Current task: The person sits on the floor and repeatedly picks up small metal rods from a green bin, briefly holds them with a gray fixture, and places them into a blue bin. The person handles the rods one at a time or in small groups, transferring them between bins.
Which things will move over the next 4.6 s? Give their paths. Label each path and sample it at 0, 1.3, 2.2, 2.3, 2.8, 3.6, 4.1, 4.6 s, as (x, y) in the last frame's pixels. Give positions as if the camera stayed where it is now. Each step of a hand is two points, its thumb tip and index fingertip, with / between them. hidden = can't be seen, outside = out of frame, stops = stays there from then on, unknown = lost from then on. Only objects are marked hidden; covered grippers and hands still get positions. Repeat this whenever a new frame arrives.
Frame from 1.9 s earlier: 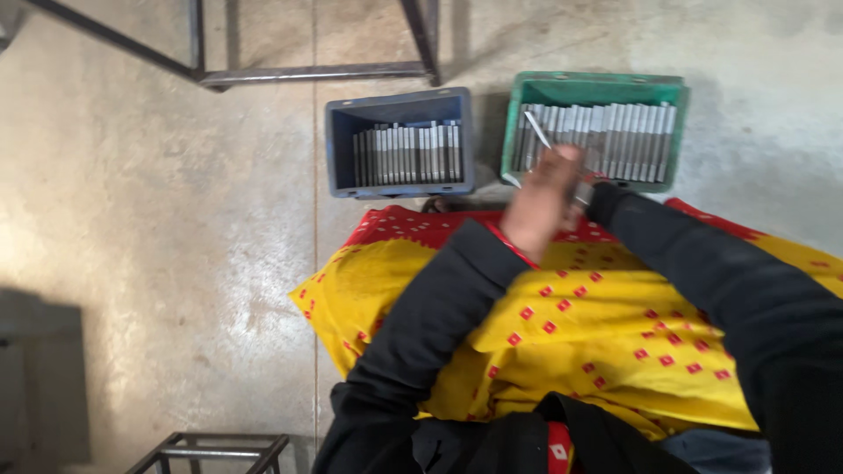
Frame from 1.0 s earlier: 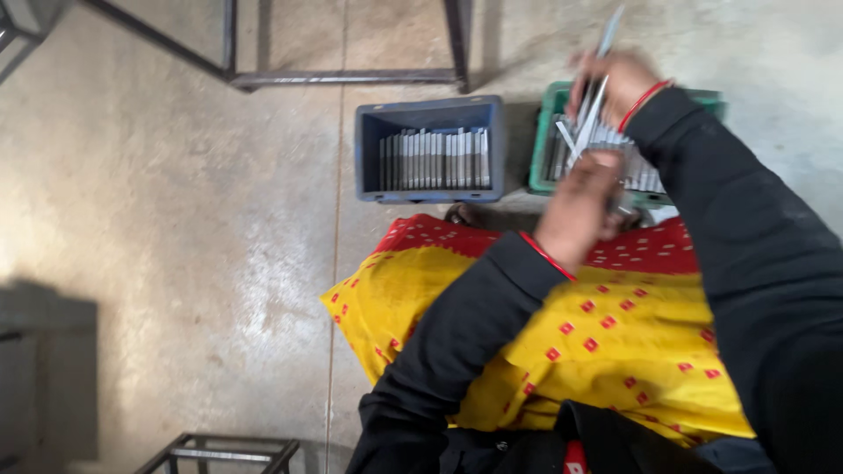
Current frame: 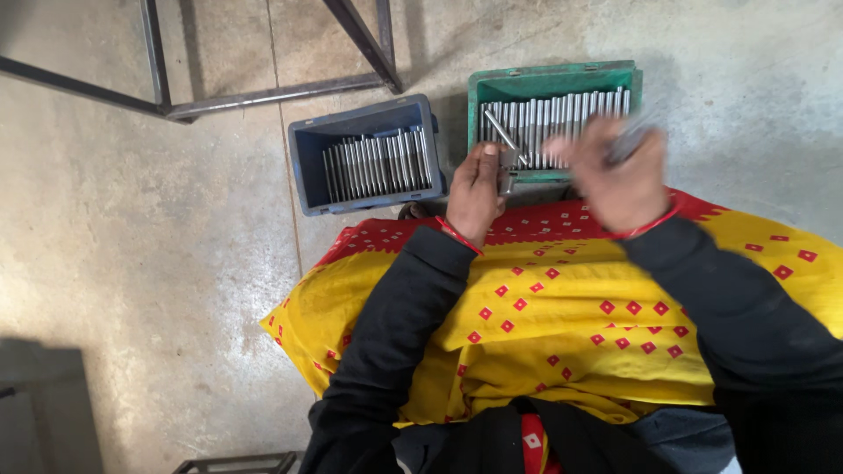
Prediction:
gray slotted metal gauge: (507, 170) (502, 176) (487, 144) (481, 151) (487, 159) (493, 157) (466, 157) (475, 176)
bunch of steel rods: (619, 147) (525, 163) (516, 130) (517, 117) (524, 144) (529, 182) (552, 144) (541, 118)
single steel rod: (504, 136) (504, 136) (509, 133) (508, 116) (490, 158) (513, 183) hidden hidden
left hand: (495, 146)/(516, 154) (483, 146)/(506, 155) (458, 142)/(470, 129) (455, 142)/(472, 133) (467, 135)/(488, 135) (473, 127)/(497, 142) (435, 125)/(461, 126) (447, 146)/(475, 148)
right hand: (562, 133)/(594, 162) (521, 186)/(520, 179) (506, 139)/(522, 132) (506, 123)/(523, 119) (528, 161)/(520, 162) (495, 195)/(519, 194) (528, 129)/(527, 137) (523, 108)/(521, 113)

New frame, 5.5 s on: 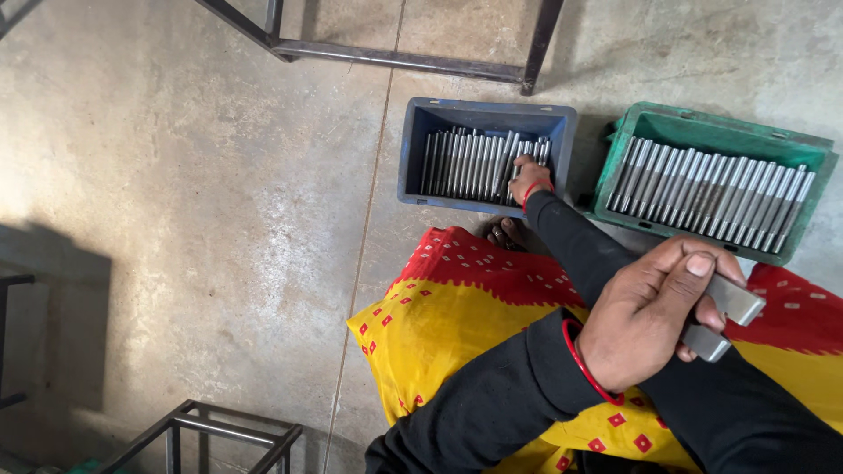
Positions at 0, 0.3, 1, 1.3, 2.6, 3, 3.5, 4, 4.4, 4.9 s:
gray slotted metal gauge: (718, 313) (710, 306) (656, 227) (639, 204) (622, 197) (612, 202) (624, 204) (624, 203) (648, 246) (614, 191)
bunch of steel rods: hidden hidden (642, 157) (654, 165) (728, 176) (663, 207) (672, 209) (707, 206) (714, 179) (669, 203)
left hand: (699, 257)/(733, 287) (685, 248)/(720, 268) (629, 185)/(659, 191) (611, 171)/(639, 172) (610, 165)/(636, 168) (604, 166)/(630, 176) (617, 168)/(641, 183) (619, 170)/(641, 185) (667, 209)/(673, 226) (603, 164)/(627, 172)
right hand: (505, 177)/(510, 161) (505, 167)/(505, 166) (622, 150)/(650, 131) (646, 128)/(667, 138) (725, 188)/(706, 157) (665, 221)/(653, 207) (666, 222)/(645, 229) (673, 202)/(673, 206) (706, 169)/(661, 152) (670, 215)/(656, 197)

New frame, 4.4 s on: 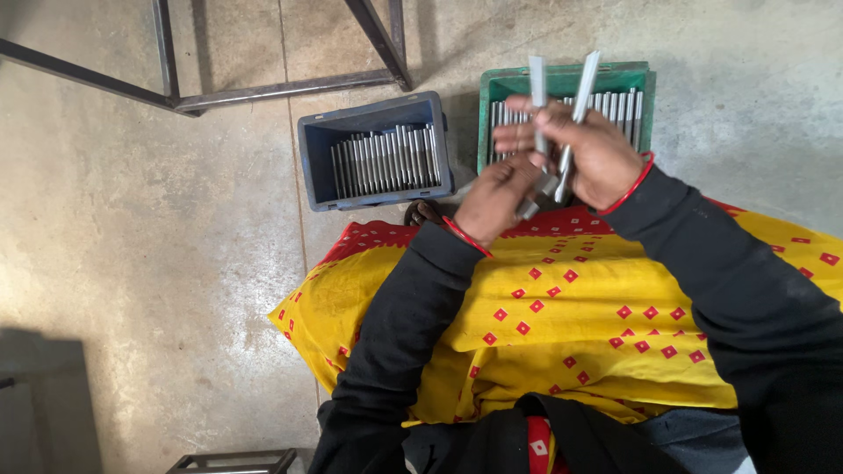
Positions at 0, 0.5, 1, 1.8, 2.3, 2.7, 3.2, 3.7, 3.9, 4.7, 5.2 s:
gray slotted metal gauge: (536, 195) (490, 155) (506, 150) (497, 183) (504, 183) (503, 180) (497, 156) (499, 165) (501, 155) (501, 158) (505, 170)
bunch of steel rods: (558, 121) (526, 152) (569, 136) (542, 114) (533, 116) (523, 128) (553, 41) (548, 130) (533, 143) (561, 94) (529, 127)
left hand: (538, 158)/(553, 171) (474, 134)/(496, 136) (479, 124)/(503, 133) (471, 152)/(498, 159) (479, 153)/(506, 159) (479, 149)/(505, 155) (474, 130)/(499, 133) (480, 131)/(500, 132) (480, 133)/(507, 137) (472, 129)/(498, 133) (480, 141)/(506, 148)
right hand: (546, 115)/(514, 111) (527, 161)/(519, 150) (538, 142)/(541, 150) (522, 125)/(541, 113) (514, 138)/(534, 111) (506, 142)/(527, 135) (553, 29)/(535, 41) (542, 149)/(530, 141) (532, 165)/(526, 161) (540, 100)/(564, 97) (515, 143)/(539, 139)

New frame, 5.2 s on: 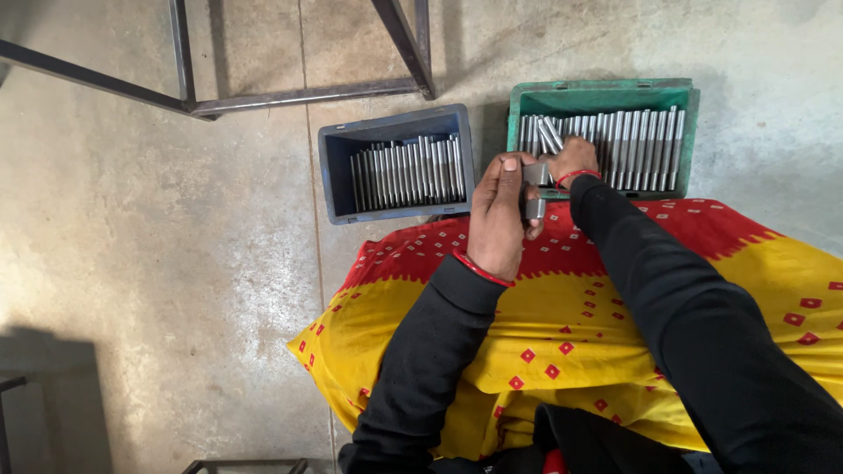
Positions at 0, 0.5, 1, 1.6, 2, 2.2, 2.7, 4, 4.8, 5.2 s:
gray slotted metal gauge: (533, 190) (527, 169) (536, 178) (560, 189) (551, 188) (550, 187) (553, 184) (509, 211) (536, 237) (520, 237)
bunch of steel rods: (551, 136) (590, 75) (570, 167) (589, 186) (572, 196) (572, 198) (569, 197) (555, 144) (563, 148) (574, 134)
left hand: (508, 159)/(535, 167) (506, 146)/(530, 146) (517, 149)/(543, 161) (543, 148)/(561, 168) (538, 149)/(557, 171) (536, 148)/(558, 166) (542, 150)/(562, 172) (490, 168)/(516, 177) (513, 190)/(540, 204) (499, 190)/(526, 204)
right hand: (536, 152)/(560, 149) (582, 70)/(565, 81) (566, 187)/(566, 191) (556, 224)/(568, 208) (544, 234)/(563, 213) (541, 228)/(568, 207) (544, 229)/(567, 205) (536, 137)/(531, 141) (551, 141)/(557, 133) (556, 129)/(560, 133)

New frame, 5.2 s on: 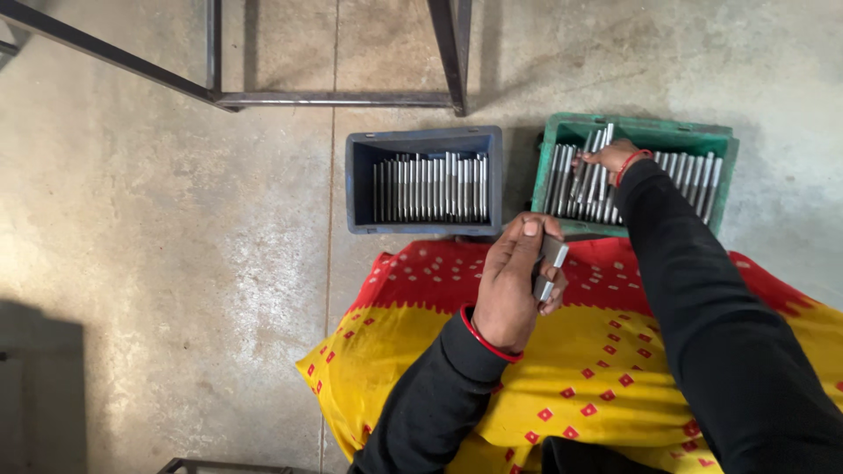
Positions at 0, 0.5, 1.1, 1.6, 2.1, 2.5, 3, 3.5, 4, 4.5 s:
gray slotted metal gauge: (549, 269) (651, 292) (649, 304) (636, 319) (587, 303) (574, 277) (577, 260) (573, 216) (556, 218) (561, 225)
bunch of steel rods: (594, 165) (585, 147) (492, 172) (477, 176) (480, 188) hidden hidden hidden hidden hidden
bunch of steel rods: hidden hidden hidden hidden hidden (572, 162) (574, 175) (676, 102) (626, 216) (603, 226)
left hand: (532, 219)/(558, 236) (627, 252)/(652, 259) (624, 269)/(653, 271) (608, 281)/(629, 296) (557, 267)/(580, 265) (546, 241)/(567, 237) (548, 227)/(569, 218) (543, 191)/(567, 185) (539, 190)/(564, 195) (544, 193)/(564, 204)
right hand: (577, 158)/(580, 162) (572, 144)/(570, 133) (484, 184)/(496, 135) (473, 177)/(454, 146) (525, 143)/(517, 135) (559, 168)/(574, 145) (559, 163)/(573, 157) (681, 52)/(671, 58) (605, 231)/(595, 212) (578, 250)/(581, 244)

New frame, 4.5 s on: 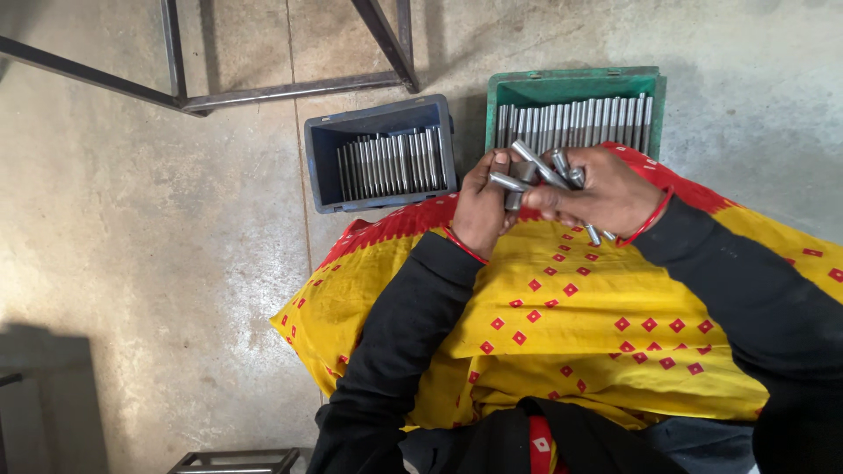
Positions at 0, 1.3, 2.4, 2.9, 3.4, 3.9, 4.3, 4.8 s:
gray slotted metal gauge: (519, 184) (462, 155) (502, 163) (516, 160) (551, 210) (517, 177) (490, 160) (512, 158)
bunch of steel rods: (553, 178) (511, 110) (551, 152) (534, 167) (576, 129) (585, 109) (552, 153) (535, 165)
left hand: (499, 156)/(520, 164) (433, 135)/(453, 132) (486, 140)/(508, 147) (495, 138)/(512, 153) (550, 175)/(552, 200) (496, 148)/(513, 152) (476, 143)/(499, 145) (491, 131)/(514, 143)
right hand: (532, 203)/(537, 198) (501, 101)/(487, 99) (533, 164)/(529, 159) (509, 198)/(527, 196) (570, 107)/(535, 96) (598, 67)/(569, 48) (518, 174)/(513, 159) (503, 195)/(532, 186)

